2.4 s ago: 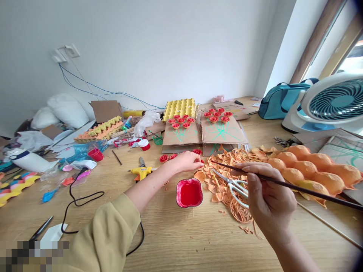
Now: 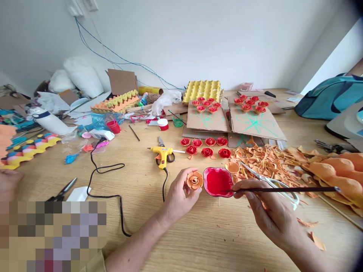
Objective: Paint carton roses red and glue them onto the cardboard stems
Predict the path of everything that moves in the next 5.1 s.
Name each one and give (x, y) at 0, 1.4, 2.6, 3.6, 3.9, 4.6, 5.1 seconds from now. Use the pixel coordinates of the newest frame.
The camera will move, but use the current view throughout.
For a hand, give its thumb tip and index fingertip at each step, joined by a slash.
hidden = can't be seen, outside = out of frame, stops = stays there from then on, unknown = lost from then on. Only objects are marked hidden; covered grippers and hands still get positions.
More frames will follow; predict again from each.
long dark paintbrush: (281, 190) (278, 192) (248, 230) (251, 229) (256, 226) (267, 223) (277, 210)
orange carton rose: (195, 181) (198, 183) (203, 189) (204, 191) (202, 189) stops
left hand: (199, 188)/(197, 172) (202, 193)/(199, 176) (210, 202)/(205, 182) (212, 204)/(207, 183) (210, 202)/(205, 182) (208, 200)/(205, 180) (208, 198)/(203, 179)
right hand: (247, 193)/(237, 189) (261, 192)/(250, 188) (230, 223)/(219, 211) (236, 227)/(225, 217) (242, 226)/(233, 217) (250, 221)/(238, 215) (254, 205)/(246, 201)

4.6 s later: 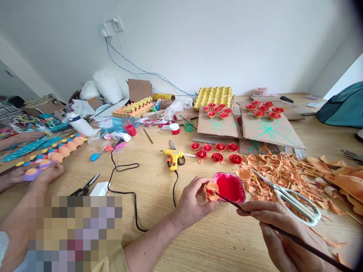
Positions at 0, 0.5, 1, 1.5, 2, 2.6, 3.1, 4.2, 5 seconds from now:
long dark paintbrush: (279, 230) (290, 218) (284, 205) (289, 206) (286, 205) (264, 233) (256, 233) (257, 234) (260, 236)
orange carton rose: (211, 191) (211, 191) (207, 185) (206, 186) (207, 185) (209, 189) stops
left hand: (218, 204)/(215, 184) (218, 202)/(213, 182) (215, 197)/(209, 176) (215, 197)/(207, 177) (215, 198)/(207, 177) (218, 202)/(211, 181) (219, 203)/(214, 182) (221, 205)/(212, 185) (220, 204)/(212, 185)
right hand: (261, 228)/(248, 219) (266, 212)/(257, 206) (255, 204)/(246, 202) (259, 206)/(249, 206) (275, 204)/(262, 199) (252, 231)/(238, 221) (251, 240)/(238, 230) (248, 229)/(234, 219) (249, 233)/(237, 223)

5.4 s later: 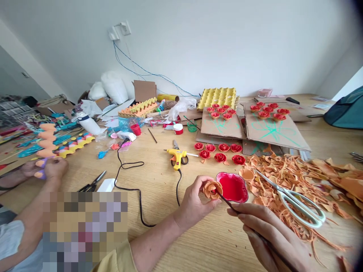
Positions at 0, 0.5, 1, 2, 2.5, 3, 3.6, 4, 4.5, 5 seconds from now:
long dark paintbrush: (256, 231) (261, 235) (293, 212) (280, 204) (279, 205) (288, 209) (278, 227) (281, 218) (294, 215) (299, 216)
left hand: (222, 201)/(214, 183) (220, 201)/(212, 182) (216, 193)/(209, 177) (216, 195)/(209, 177) (217, 195)/(210, 177) (217, 195)/(210, 177) (218, 198)/(213, 179) (218, 197)/(212, 178) stops
right hand: (251, 233)/(238, 223) (254, 236)/(242, 225) (265, 204)/(259, 197) (261, 205)/(251, 203) (270, 205)/(257, 200) (279, 206)/(266, 203) (265, 226)/(253, 219) (274, 220)/(262, 215) (258, 207)/(247, 203) (261, 207)/(252, 207)

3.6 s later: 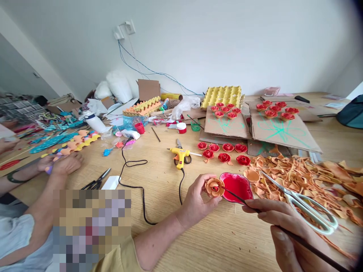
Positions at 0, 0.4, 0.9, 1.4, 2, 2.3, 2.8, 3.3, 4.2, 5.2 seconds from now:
long dark paintbrush: (285, 230) (288, 221) (303, 220) (308, 221) (279, 240) (274, 240) (280, 240) (298, 239) (305, 240) (266, 239)
orange carton rose: (214, 187) (213, 186) (213, 185) (214, 186) (218, 190) (220, 192) (220, 193) (220, 193) (219, 191) (218, 190)
left hand: (221, 199)/(216, 179) (221, 198)/(215, 178) (219, 195)/(212, 176) (219, 196)/(214, 178) (218, 199)/(224, 182) (221, 202)/(227, 184) (222, 202)/(228, 186) (223, 203)/(226, 186) (223, 202)/(222, 184) (222, 200)/(222, 182)
right hand: (271, 230)/(258, 221) (280, 223)/(267, 217) (263, 209)/(252, 205) (267, 209)/(257, 208) (262, 237)/(248, 226) (256, 236)/(244, 227) (256, 233)/(245, 224) (268, 224)/(255, 220) (275, 227)/(260, 222) (260, 240)/(246, 232)

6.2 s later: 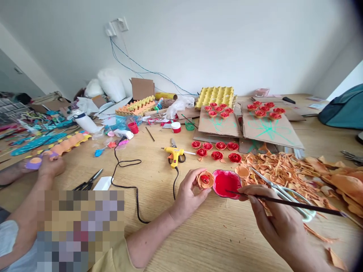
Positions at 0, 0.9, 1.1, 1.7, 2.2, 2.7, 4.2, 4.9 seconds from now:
long dark paintbrush: (284, 202) (294, 201) (293, 207) (288, 216) (256, 227) (253, 228) (262, 229) (263, 227)
orange carton rose: (205, 180) (207, 182) (208, 183) stops
left hand: (209, 189)/(207, 171) (210, 191)/(207, 174) (211, 192)/(209, 176) (212, 192)/(209, 174) (214, 194)/(213, 177) stops
right hand: (251, 198)/(244, 195) (260, 196)/(254, 188) (263, 200)/(257, 196) (265, 208)/(258, 208) (249, 227)/(235, 222) (250, 226)/(234, 221) (250, 226)/(235, 220) (259, 231)/(244, 226)

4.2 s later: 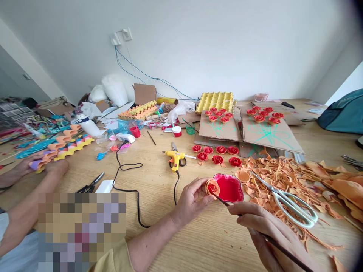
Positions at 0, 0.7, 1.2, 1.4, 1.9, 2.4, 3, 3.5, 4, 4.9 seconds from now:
long dark paintbrush: (262, 233) (263, 231) (266, 233) (264, 235) (285, 209) (269, 197) (271, 232) (246, 228) (246, 229) (278, 209)
left hand: (215, 197)/(215, 182) (211, 193)/(215, 183) (209, 188)/(217, 190) (209, 189)/(219, 191) (213, 194)/(211, 180) (215, 195)/(211, 181) (214, 194)/(215, 186) (214, 193)/(214, 186) (216, 195)/(213, 186) (213, 192)/(209, 180)
right hand: (251, 231)/(236, 224) (259, 235)/(244, 230) (257, 234)/(245, 229) (255, 232)/(241, 229) (253, 205)/(246, 203) (249, 202)/(244, 200) (257, 226)/(244, 220) (255, 235)/(236, 230) (250, 233)/(235, 230) (249, 205)/(242, 202)

